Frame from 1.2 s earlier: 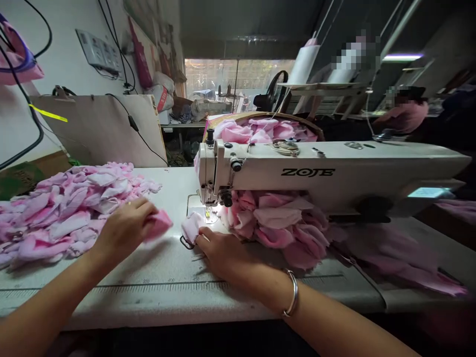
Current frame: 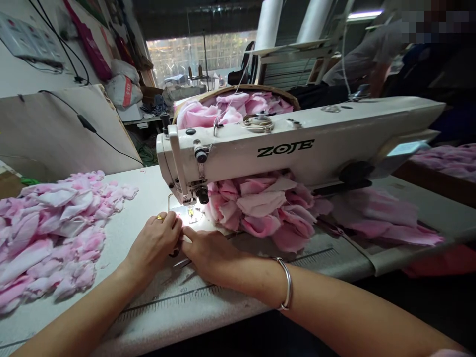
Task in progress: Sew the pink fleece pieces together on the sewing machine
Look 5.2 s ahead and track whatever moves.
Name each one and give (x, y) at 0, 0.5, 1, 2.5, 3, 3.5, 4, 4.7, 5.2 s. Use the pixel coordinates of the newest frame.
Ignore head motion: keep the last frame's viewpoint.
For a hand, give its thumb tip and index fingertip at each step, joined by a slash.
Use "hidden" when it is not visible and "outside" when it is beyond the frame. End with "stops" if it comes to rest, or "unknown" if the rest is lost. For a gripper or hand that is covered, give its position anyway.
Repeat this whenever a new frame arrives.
folded pink fleece piece: (181, 222) (178, 224) (178, 222) (174, 226) (172, 227) (171, 224) (174, 223) (176, 210) (177, 209)
metal tweezers: (181, 262) (182, 264) (183, 266) (182, 270) (190, 238) hidden hidden hidden hidden
left hand: (173, 231)/(179, 226) (172, 235)/(176, 232) (176, 235)/(182, 231) (177, 241)/(181, 232) (177, 238)/(183, 232) (177, 239)/(184, 233) (178, 240)/(186, 234) (188, 224)/(197, 218) (189, 224)/(196, 218)
right hand: (193, 250)/(178, 243) (190, 250)/(179, 245) (190, 249)/(182, 247) (193, 247)/(186, 251) (206, 235)/(193, 236) (201, 231)/(196, 233) (204, 235)/(198, 234) (214, 219)/(208, 221) (211, 213)/(205, 218)

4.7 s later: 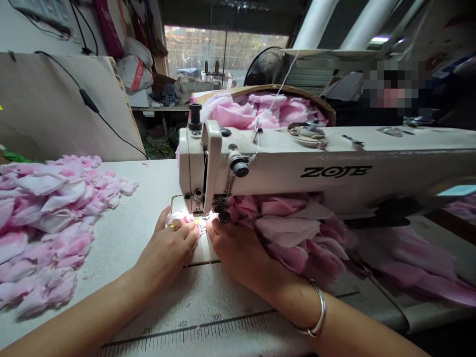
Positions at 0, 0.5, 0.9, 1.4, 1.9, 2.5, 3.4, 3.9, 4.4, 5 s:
folded pink fleece piece: (181, 217) (182, 217) (182, 217) (181, 217) (184, 218) (190, 224) (189, 225) (188, 221) stops
metal tweezers: hidden hidden hidden hidden (195, 264) (184, 266) (202, 330) (192, 294) (217, 345) hidden
left hand: (193, 237)/(203, 230) (194, 237)/(202, 229) (195, 235)/(202, 229) (194, 236)/(202, 230) (193, 232)/(195, 232) (192, 229)/(196, 231) (193, 235)/(194, 236) (190, 235)/(191, 236) (189, 241)/(198, 237) (192, 243)/(199, 236)
right hand: (224, 235)/(215, 235) (221, 227)/(212, 230) (228, 230)/(220, 230) (221, 235)/(221, 237) (209, 254)/(196, 237) (205, 258)/(199, 255) (185, 317)/(161, 321) (169, 301)/(156, 304) (226, 345)/(208, 324) (249, 274)/(232, 263)

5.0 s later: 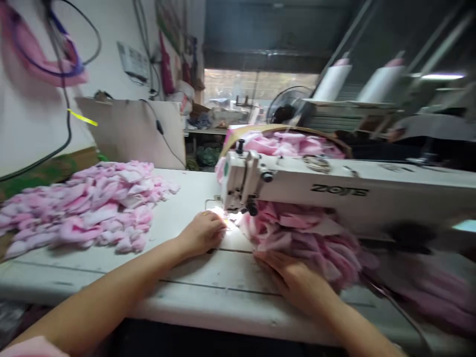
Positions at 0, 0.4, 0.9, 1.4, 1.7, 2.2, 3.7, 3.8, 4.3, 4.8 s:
folded pink fleece piece: (220, 215) (214, 223) stops
small pink fleece piece: hidden hidden (141, 237) (200, 259) (211, 263) (215, 266) (214, 264) (213, 262) (215, 262) (222, 249)
metal tweezers: hidden hidden hidden (228, 268) (233, 273) (237, 270) (237, 267) (235, 268) (234, 272) (241, 252)
left hand: (223, 233)/(228, 229) (163, 231)/(162, 235) (140, 240)/(144, 236) (199, 260)/(202, 261) (214, 269)/(216, 269) (217, 265)/(215, 279) (217, 262)/(213, 261) (214, 260)/(212, 259) (216, 259)/(213, 256) (217, 235)/(217, 234)
right hand: (267, 263)/(253, 255) (269, 281)/(247, 268) (260, 283)/(239, 271) (208, 272)/(207, 255) (218, 269)/(219, 280) (219, 271)/(223, 277) (237, 274)/(229, 262) (239, 275)/(229, 268) (234, 275)/(227, 273) (244, 256)/(235, 255)

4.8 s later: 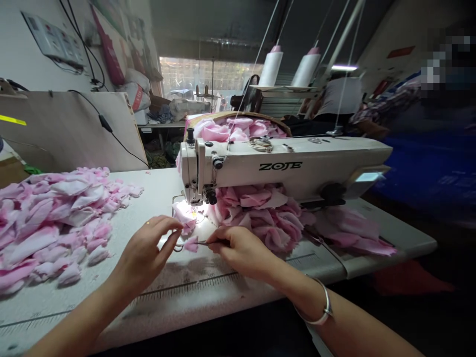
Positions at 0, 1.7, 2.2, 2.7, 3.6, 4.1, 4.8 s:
small pink fleece piece: (190, 244) (192, 226) stops
metal tweezers: (209, 242) hidden hidden hidden hidden hidden (208, 219)
left hand: (181, 232)/(183, 230) (191, 221)/(190, 220) (191, 225)/(195, 221) (192, 228)/(198, 220) (193, 227)/(198, 220) (193, 225)/(197, 221) (192, 219)/(193, 216)
right hand: (212, 245)/(204, 246) (210, 216)/(209, 217) (215, 220)/(209, 222) (210, 217)/(208, 219) (212, 216)/(212, 220) (217, 217)/(211, 218) (219, 219)/(213, 221)

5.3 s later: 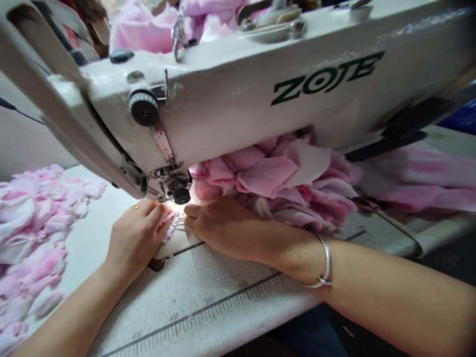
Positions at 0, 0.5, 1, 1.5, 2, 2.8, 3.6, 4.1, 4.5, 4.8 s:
small pink fleece piece: (170, 227) (172, 225) (171, 226) (170, 225) (176, 223) (174, 220) (175, 219) stops
left hand: (170, 214)/(167, 213) (173, 226)/(177, 214) (171, 226)/(176, 215) (165, 227)/(176, 218) (173, 227)/(176, 221) (170, 220)/(173, 212) (171, 222)/(174, 219) (168, 224)/(177, 220) (167, 228)/(178, 221) (165, 229)/(179, 223)
right hand: (204, 216)/(194, 222) (201, 210)/(201, 217) (202, 207)/(199, 209) (207, 207)/(202, 214) (207, 203)/(200, 203) (204, 198)/(200, 203) (204, 208)/(201, 216) unknown

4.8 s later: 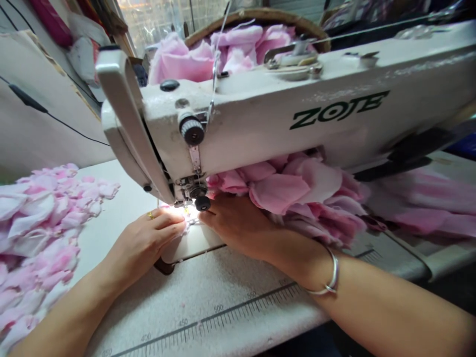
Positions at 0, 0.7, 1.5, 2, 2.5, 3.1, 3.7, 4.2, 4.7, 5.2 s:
left hand: (177, 233)/(190, 229) (184, 236)/(194, 224) (181, 222)/(183, 218) (184, 224)/(189, 220) (185, 234)/(194, 222) (184, 234)/(195, 220) stops

